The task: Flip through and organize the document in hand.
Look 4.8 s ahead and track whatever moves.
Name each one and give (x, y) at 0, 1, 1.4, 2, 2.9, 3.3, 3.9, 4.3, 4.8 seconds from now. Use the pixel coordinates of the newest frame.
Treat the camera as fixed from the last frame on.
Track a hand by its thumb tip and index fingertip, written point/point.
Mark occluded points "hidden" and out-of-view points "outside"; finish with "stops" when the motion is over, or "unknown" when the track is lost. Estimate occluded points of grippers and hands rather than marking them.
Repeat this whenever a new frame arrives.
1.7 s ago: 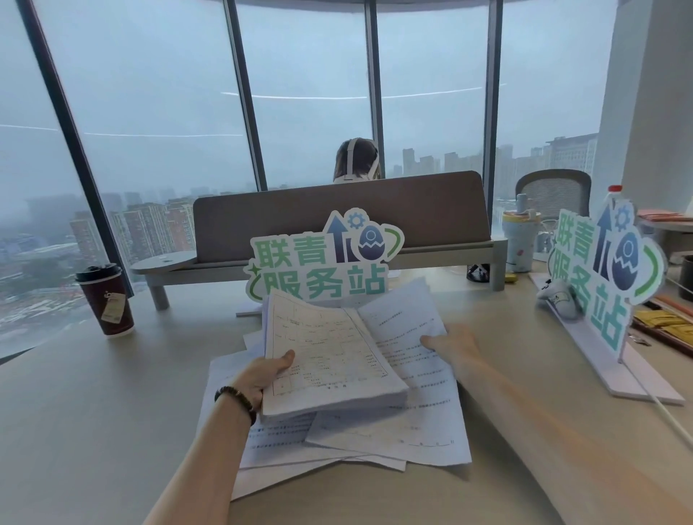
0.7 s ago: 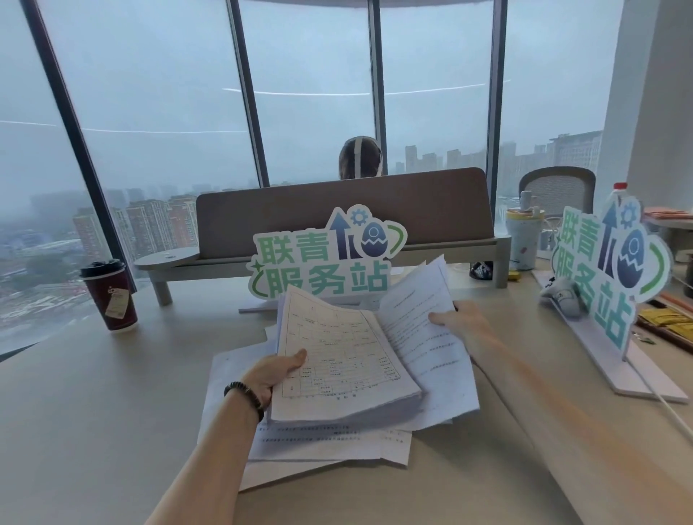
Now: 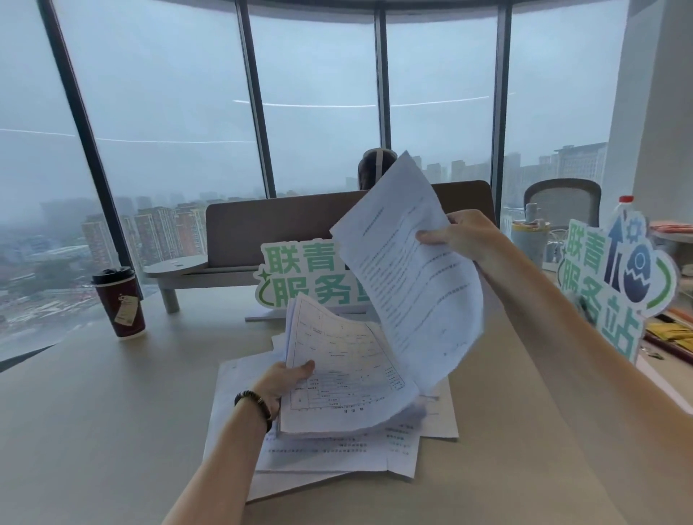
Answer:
thick stack of printed papers: (338, 370) (316, 364) (313, 353) (314, 356) (379, 390) (374, 375) (380, 335) (361, 315) (366, 314)
printed sheets with signature lines: (412, 271) (394, 357) (400, 351) (391, 364) hidden hidden hidden hidden hidden
left hand: (317, 367)/(314, 373) (322, 354)/(333, 359) (321, 360)/(330, 363) (331, 344)/(335, 353) (338, 382)/(341, 376) (338, 377)/(344, 380) (337, 328)/(338, 313) (328, 333)/(330, 321) (335, 327)/(339, 335)
right hand: (414, 234)/(419, 236) (426, 333)/(424, 332) (437, 334)/(440, 332) (426, 331)/(427, 332) (408, 370)/(414, 364) (414, 351)/(406, 355) (417, 299)/(418, 288) (404, 298)/(415, 287) (404, 305)/(411, 298)

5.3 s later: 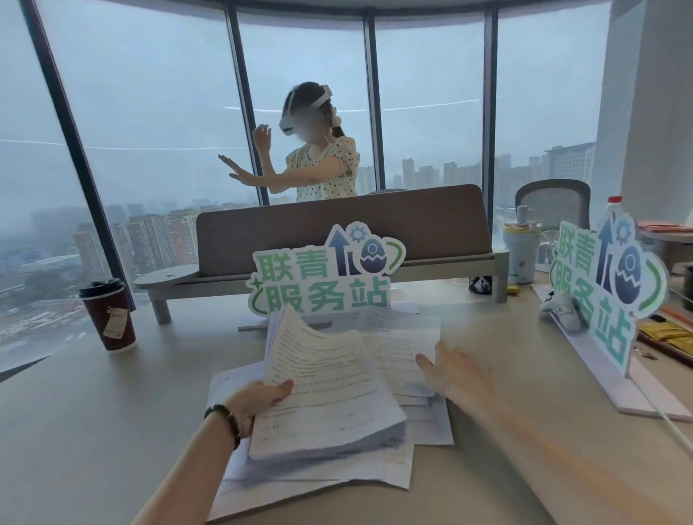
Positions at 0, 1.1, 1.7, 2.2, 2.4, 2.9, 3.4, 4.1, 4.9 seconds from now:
thick stack of printed papers: (323, 388) (344, 376) (338, 364) (344, 383) stops
bunch of loose printed sheets: (403, 352) (439, 358) (430, 340) (429, 352) (429, 349) (429, 346) (431, 355) stops
left hand: (294, 385)/(297, 390) (316, 377)/(319, 381) (312, 371)/(313, 373) (318, 383)/(320, 386) (319, 383)/(321, 386) (318, 378)/(323, 382) (319, 380)/(322, 384) (314, 375)/(319, 377) (318, 380)/(320, 382)
right hand: (422, 351)/(439, 352) (455, 345)/(456, 342) (446, 337)/(449, 349) (436, 345)/(443, 350) (437, 345)/(440, 353) (440, 359)/(450, 349) (432, 354)/(446, 356) (439, 373)/(443, 363) (440, 352)/(446, 353)

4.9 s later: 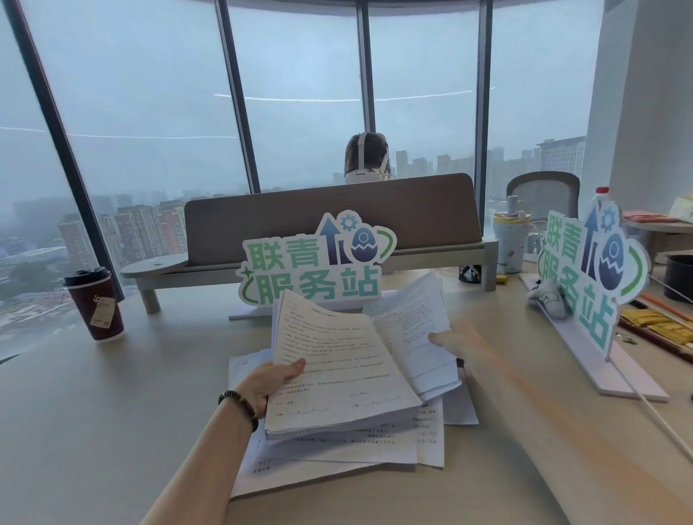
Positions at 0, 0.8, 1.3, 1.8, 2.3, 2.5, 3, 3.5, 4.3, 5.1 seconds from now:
thick stack of printed papers: (336, 365) (333, 372) (325, 378) (297, 337) (296, 350) (294, 344) (296, 342) (296, 341) (355, 349) (356, 358)
bunch of loose printed sheets: (418, 333) (408, 302) (382, 277) (380, 337) (383, 343) (381, 342) (378, 342) (378, 349) hidden hidden
left hand: (308, 366)/(310, 368) (311, 373)/(306, 377) (306, 362)/(307, 370) (316, 343)/(318, 350) (306, 361)/(312, 363) (308, 354)/(316, 358) (312, 360)/(316, 357) (308, 351)/(313, 352) (315, 352)/(320, 350) (321, 362)/(325, 349)
right hand: (429, 338)/(434, 339) (404, 288)/(409, 285) (392, 231)/(389, 233) (415, 326)/(420, 327) (428, 333)/(431, 331) (424, 331)/(431, 331) (421, 346)/(422, 341) (421, 354)/(417, 350) (402, 346)/(394, 341) (390, 349)/(386, 337)

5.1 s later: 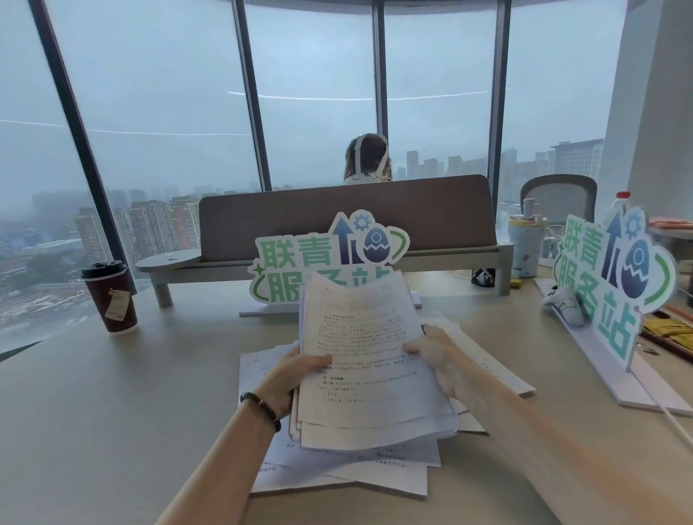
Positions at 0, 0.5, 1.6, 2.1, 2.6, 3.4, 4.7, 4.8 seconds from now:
thick stack of printed papers: (368, 359) (353, 299) (355, 306) (357, 304) (348, 327) (330, 350) (326, 359) (331, 358)
bunch of loose printed sheets: (363, 463) (363, 463) (363, 463) (363, 463) (363, 463) (405, 401) (422, 397) (426, 397)
left hand: (332, 362)/(337, 349) (321, 322)/(325, 316) (321, 330)/(325, 320) (329, 332)/(332, 327) (311, 333)/(321, 341) (301, 347)/(310, 355) (298, 355)/(301, 365) (301, 356)/(305, 367)
right hand: (403, 352)/(398, 339) (400, 315)/(408, 298) (394, 218)/(390, 191) (386, 286)/(393, 274) (392, 302)/(382, 324) (447, 362)/(452, 343) (426, 361)/(446, 333) (429, 367)/(450, 338)

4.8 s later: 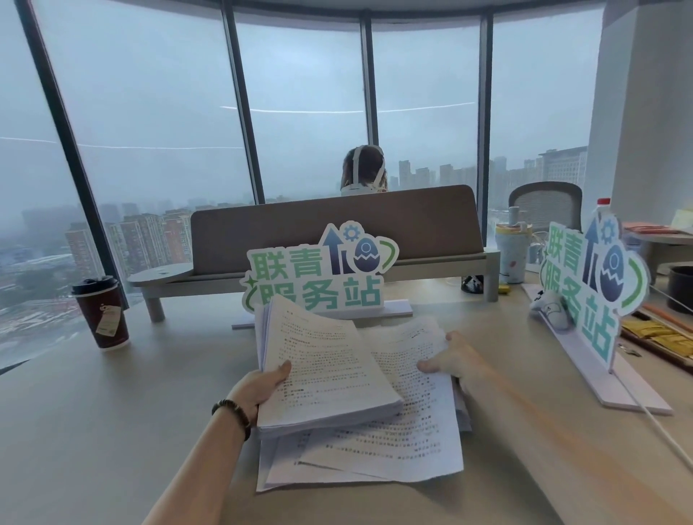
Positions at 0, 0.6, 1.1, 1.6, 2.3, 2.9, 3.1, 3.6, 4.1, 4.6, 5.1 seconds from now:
thick stack of printed papers: (323, 368) (316, 370) (318, 363) (320, 355) (345, 375) (299, 370) (304, 340) (301, 351) stops
bunch of loose printed sheets: (412, 403) (424, 394) (426, 388) (421, 379) (432, 356) (385, 319) (384, 346) (380, 360) (378, 357) (389, 359) (391, 357)
left hand: (293, 367)/(297, 378) (285, 365)/(293, 375) (287, 360)/(298, 366) (290, 353)/(300, 358) (315, 369)/(317, 382) (313, 361)/(314, 376) (303, 341)/(313, 355) (317, 358)/(323, 368) (324, 365)/(327, 369) (314, 358)/(319, 364) (315, 363)/(317, 367)
right hand: (419, 374)/(439, 345) (430, 357)/(435, 352) (426, 364)/(433, 355) (425, 356)/(433, 352) (417, 309)/(424, 312) (408, 280)/(413, 288) (417, 324)/(423, 322) (421, 342)/(426, 345) (414, 341)/(423, 343) (423, 343)/(430, 334) (426, 340)/(431, 334)

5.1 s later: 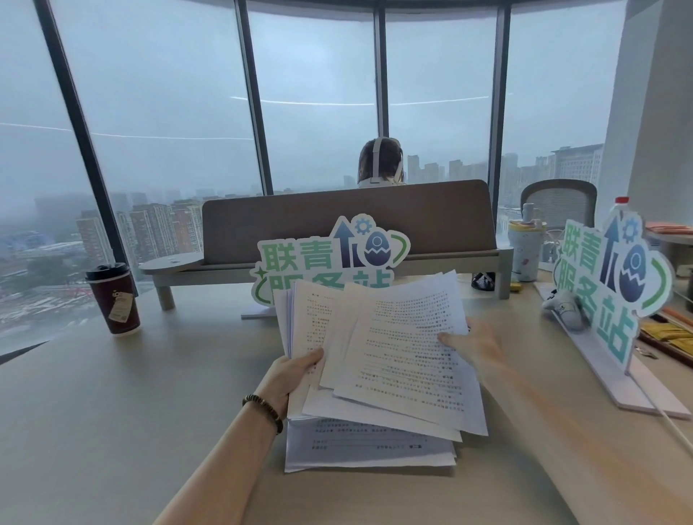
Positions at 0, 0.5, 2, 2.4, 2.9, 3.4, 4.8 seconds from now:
thick stack of printed papers: (311, 339) (306, 337) (367, 309) (369, 306) (371, 311) (367, 298) (346, 364)
left hand: (325, 355)/(327, 359) (319, 349)/(321, 354) (337, 332)/(342, 332) (332, 322)/(342, 325) (336, 306)/(330, 292) (332, 295)/(338, 299) (318, 361)/(321, 366)
right hand: (437, 336)/(443, 330) (430, 341)/(431, 340) (409, 310)/(422, 280) (404, 302)/(424, 281) (407, 277)/(440, 232) (404, 296)/(418, 289) (418, 364)/(429, 336)

